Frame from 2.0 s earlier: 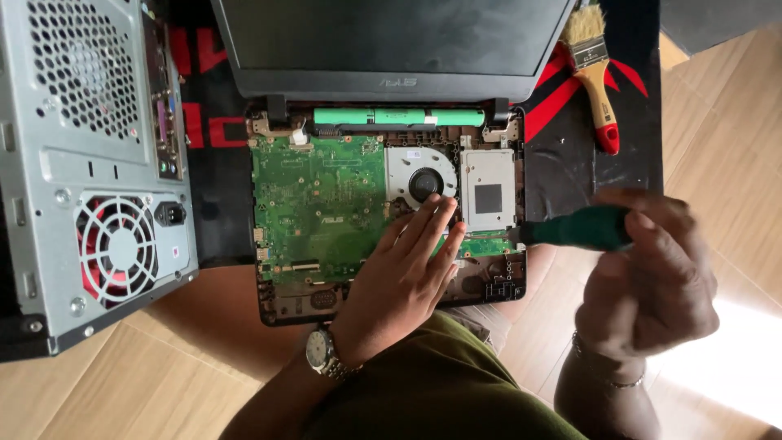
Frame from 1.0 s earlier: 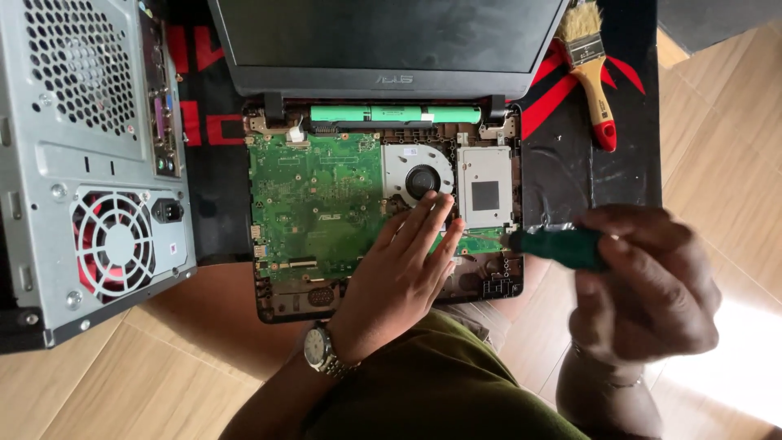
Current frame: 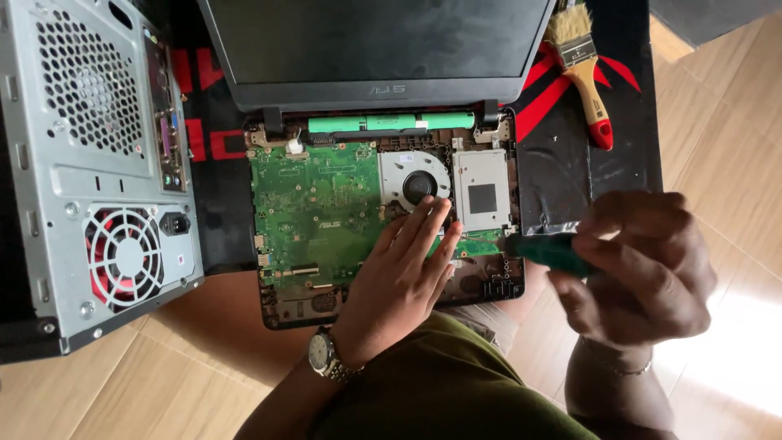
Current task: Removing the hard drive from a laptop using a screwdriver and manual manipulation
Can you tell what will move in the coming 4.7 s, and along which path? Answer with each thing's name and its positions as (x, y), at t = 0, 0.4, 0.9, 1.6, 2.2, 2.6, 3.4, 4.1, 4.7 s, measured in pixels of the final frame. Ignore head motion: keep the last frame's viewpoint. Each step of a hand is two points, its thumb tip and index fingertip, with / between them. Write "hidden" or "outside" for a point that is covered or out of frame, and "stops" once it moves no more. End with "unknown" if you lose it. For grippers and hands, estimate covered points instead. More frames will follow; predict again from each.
green-handled screwdriver: (550, 249) (551, 237) (550, 228) (548, 229) (551, 234) (614, 223) (671, 185) (653, 150) (615, 118)
right hand: (556, 268)/(585, 243) (588, 270)/(574, 222) (584, 253)/(603, 218) (570, 271)/(597, 216) (556, 252)/(599, 212) (652, 236)/(720, 191) (710, 193)/(731, 197) (688, 154)/(748, 128) (637, 118)/(694, 83)

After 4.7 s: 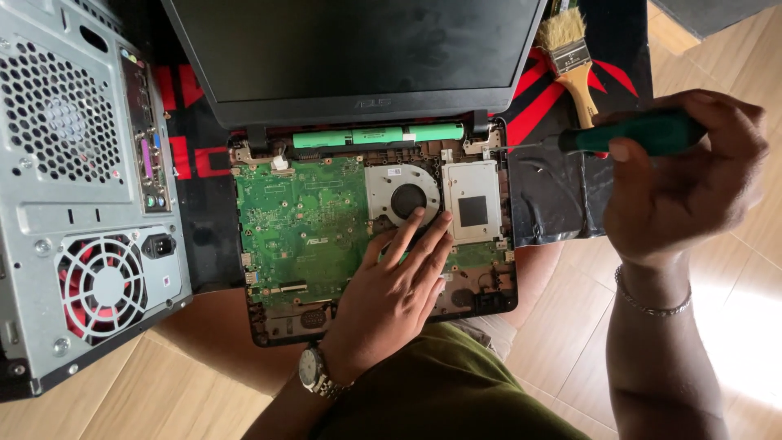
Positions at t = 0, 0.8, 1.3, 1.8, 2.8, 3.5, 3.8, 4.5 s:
green-handled screwdriver: (605, 137) (591, 127) (571, 104) (573, 92) (580, 102) (585, 101) (598, 92) (581, 105)
right hand: (627, 138)/(687, 102) (544, 120)/(642, 88) (600, 86)/(621, 44) (629, 68)/(630, 14) (605, 82)/(626, 30) (632, 98)/(634, 17) (594, 106)/(633, 24) (609, 95)/(624, 53)

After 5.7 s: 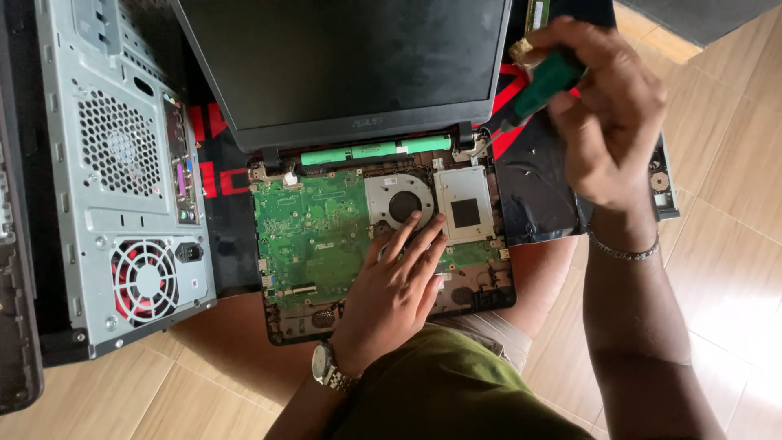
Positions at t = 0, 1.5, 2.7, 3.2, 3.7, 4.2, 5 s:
green-handled screwdriver: (535, 94) (667, 165) (603, 213) (589, 197) (596, 212) (608, 230) (620, 214)
right hand: (562, 96)/(549, 36) (723, 159)/(745, 151) (597, 226)/(598, 201) (608, 221)/(581, 178) (597, 213)/(566, 169) (593, 222)/(556, 168) (603, 220)/(563, 162)

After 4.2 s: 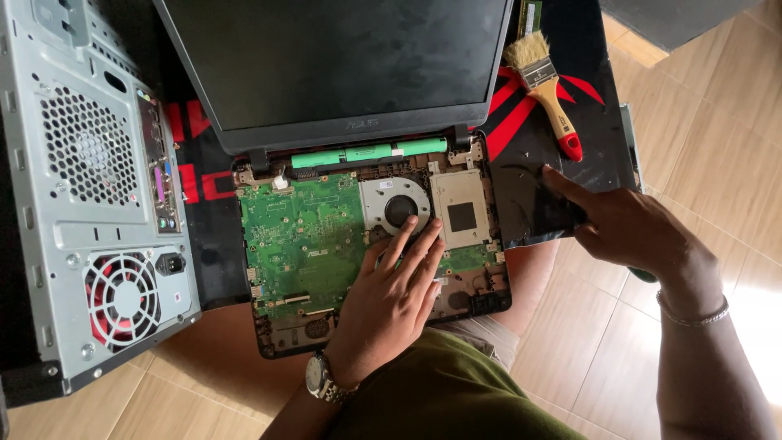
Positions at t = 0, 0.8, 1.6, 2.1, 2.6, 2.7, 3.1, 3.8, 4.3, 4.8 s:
green-handled screwdriver: (599, 232) (608, 216) (644, 189) (563, 149) (515, 132) (514, 133) (511, 131) (476, 117) (468, 111) (470, 114)
right hand: (584, 224)/(548, 171) (592, 221)/(553, 165) (620, 190)/(616, 158) (567, 135)/(619, 105) (491, 119)/(530, 91) (486, 122)/(524, 94) (485, 116)/(523, 77) (443, 116)/(496, 87) (486, 109)/(483, 56) (483, 110)/(489, 75)

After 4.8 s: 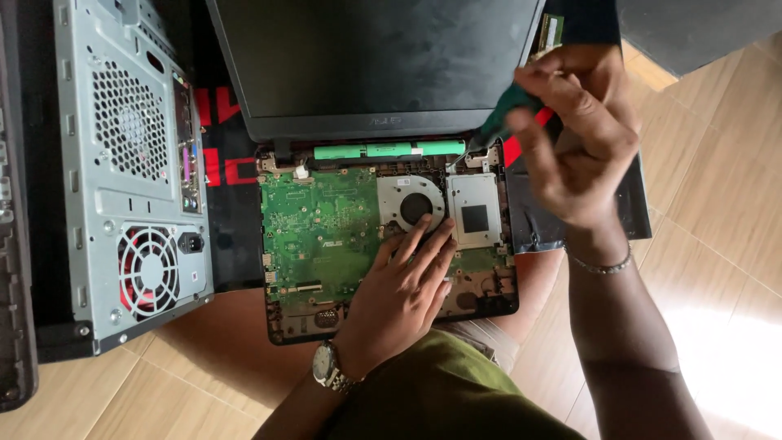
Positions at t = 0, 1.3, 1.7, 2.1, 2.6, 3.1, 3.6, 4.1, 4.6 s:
right hand: (514, 112)/(522, 79) (507, 125)/(524, 86) (520, 119)/(513, 68) (478, 123)/(505, 67) (480, 137)/(503, 71) (505, 115)/(514, 72) (549, 103)/(511, 69) (526, 102)/(526, 59) (497, 134)/(520, 58)

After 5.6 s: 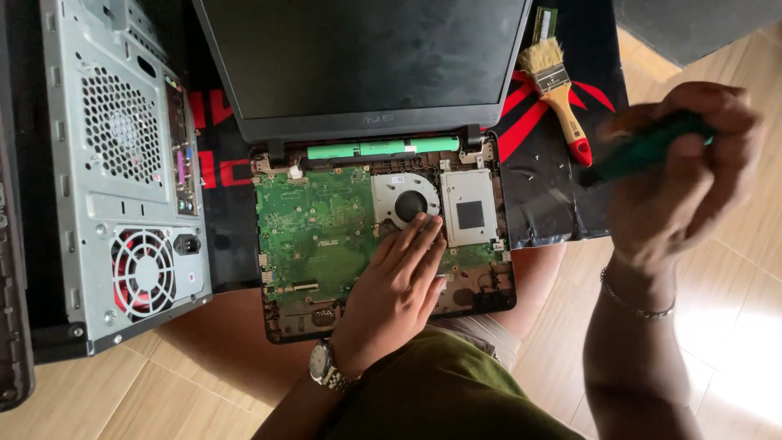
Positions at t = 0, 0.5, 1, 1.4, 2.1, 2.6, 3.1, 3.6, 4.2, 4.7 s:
right hand: (677, 135)/(664, 114) (449, 165)/(451, 157) (449, 156)/(453, 164) (451, 155)/(452, 162) (452, 151)/(443, 153) (449, 150)/(444, 156) (447, 153)/(447, 156) (452, 150)/(452, 160) stops

